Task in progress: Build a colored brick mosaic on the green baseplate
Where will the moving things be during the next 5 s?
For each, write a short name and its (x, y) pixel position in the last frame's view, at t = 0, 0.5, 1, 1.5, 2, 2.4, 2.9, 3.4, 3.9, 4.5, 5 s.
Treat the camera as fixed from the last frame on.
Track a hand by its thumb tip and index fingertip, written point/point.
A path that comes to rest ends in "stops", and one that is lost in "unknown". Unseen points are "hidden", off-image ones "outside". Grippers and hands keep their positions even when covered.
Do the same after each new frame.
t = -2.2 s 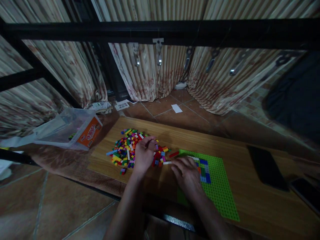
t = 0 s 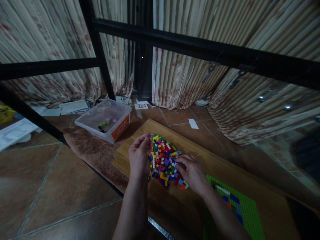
short white brick: hidden hidden hidden (175, 154) (170, 150) (170, 151) (173, 153) hidden hidden hidden hidden
pink brick: hidden hidden hidden hidden hidden hidden hidden (168, 150) (175, 153) hidden hidden
left hand: (152, 137)/(150, 135) (150, 137)/(148, 134) (154, 139)/(154, 137) (179, 150)/(178, 152) (169, 147)/(170, 151) (168, 149)/(170, 152) (174, 150)/(172, 153) (168, 147)/(168, 150) (176, 147)/(177, 156) (159, 156)/(161, 158) (156, 155)/(154, 154)
right hand: (178, 163)/(175, 163) (167, 145)/(167, 141) (170, 147)/(168, 144) (177, 149)/(176, 145) (176, 153)/(174, 150) (174, 151)/(170, 153) (173, 151)/(170, 152) (175, 156)/(172, 155) (175, 153)/(173, 154) (168, 156)/(164, 153) (156, 137)/(153, 135)

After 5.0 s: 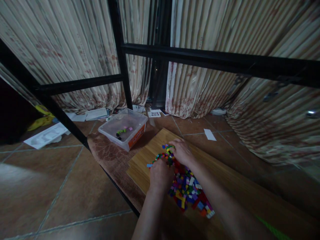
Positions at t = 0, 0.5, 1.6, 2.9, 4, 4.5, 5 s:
dark green brick: hidden (174, 151) (192, 160) (195, 169) hidden hidden hidden
left hand: (171, 168)/(170, 167) (169, 163)/(169, 166) (191, 158)/(195, 164) (177, 171)/(178, 162) (149, 156)/(146, 155) (152, 157)/(151, 157) (146, 148)/(145, 149)
right hand: (171, 148)/(168, 145) (171, 153)/(170, 152) (192, 163)/(188, 155) (190, 167)/(187, 162) (174, 150)/(169, 150) (173, 150)/(169, 149) (164, 154)/(162, 157)

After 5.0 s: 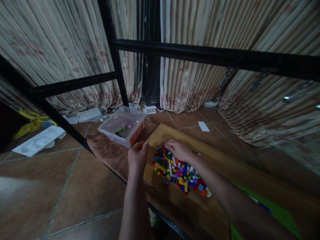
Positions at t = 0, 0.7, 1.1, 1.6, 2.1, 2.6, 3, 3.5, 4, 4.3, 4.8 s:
dark green brick: hidden hidden hidden hidden hidden (224, 193) (273, 205) (260, 201) (258, 201) (256, 200) hidden
left hand: (148, 143)/(147, 143) (144, 137)/(147, 141) (156, 142)/(154, 143) (173, 160)/(174, 150) (173, 162)/(175, 152) (190, 156)/(188, 152) (249, 197)/(243, 186) (245, 203)/(239, 186) (243, 204)/(240, 187) (246, 206)/(242, 187) (244, 213)/(249, 199)
right hand: (165, 146)/(163, 150) (152, 161)/(153, 158) (168, 152)/(168, 153) (196, 166)/(194, 166) (194, 161)/(191, 158) (225, 200)/(219, 188) (273, 210)/(270, 201) (258, 205)/(257, 199) (259, 206)/(255, 198) (262, 207)/(255, 197) (263, 208)/(261, 194)

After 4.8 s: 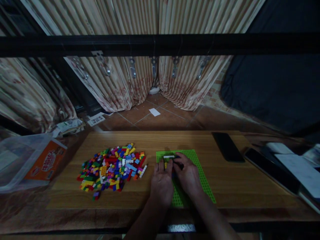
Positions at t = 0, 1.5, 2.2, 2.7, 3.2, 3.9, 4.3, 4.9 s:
long light blue brick: (132, 167) (132, 167) (157, 167) (183, 154) (178, 156) (178, 157) (176, 160) (174, 163)
left hand: (166, 176)/(170, 161) (124, 176)/(133, 162) (152, 168)/(158, 163) (163, 163)/(163, 153) (168, 163)/(168, 152) (166, 163)/(166, 153) (167, 165)/(167, 155) (165, 166)/(168, 155)
right hand: (175, 163)/(175, 153) (171, 160)/(171, 156) (162, 167)/(159, 162) (188, 156)/(184, 154) (184, 156)/(179, 155) (181, 157)/(179, 158) (178, 163)/(176, 162) (178, 161)/(175, 161)

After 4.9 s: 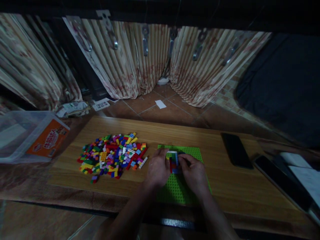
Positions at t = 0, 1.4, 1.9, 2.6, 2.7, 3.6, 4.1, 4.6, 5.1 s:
right hand: (181, 158)/(177, 157) (178, 158)/(175, 155) (180, 157)/(173, 154) (184, 155)/(176, 152) (183, 154)/(175, 153) (180, 154)/(173, 155) (175, 154)/(170, 156) (174, 154)/(173, 152) (174, 155)/(175, 155)

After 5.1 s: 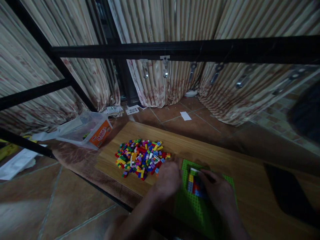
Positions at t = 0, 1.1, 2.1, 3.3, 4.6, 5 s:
long red brick: hidden (195, 174) (205, 177) (204, 179) stops
left hand: (180, 171)/(181, 163) (190, 175)/(194, 177) (191, 181)/(189, 168) (191, 182)/(190, 170) (174, 171)/(175, 165) (168, 168)/(170, 169)
right hand: (200, 173)/(200, 172) (209, 172)/(206, 165) (207, 180)/(205, 176) (205, 176)/(203, 172) (212, 174)/(209, 171) (222, 171)/(216, 170)

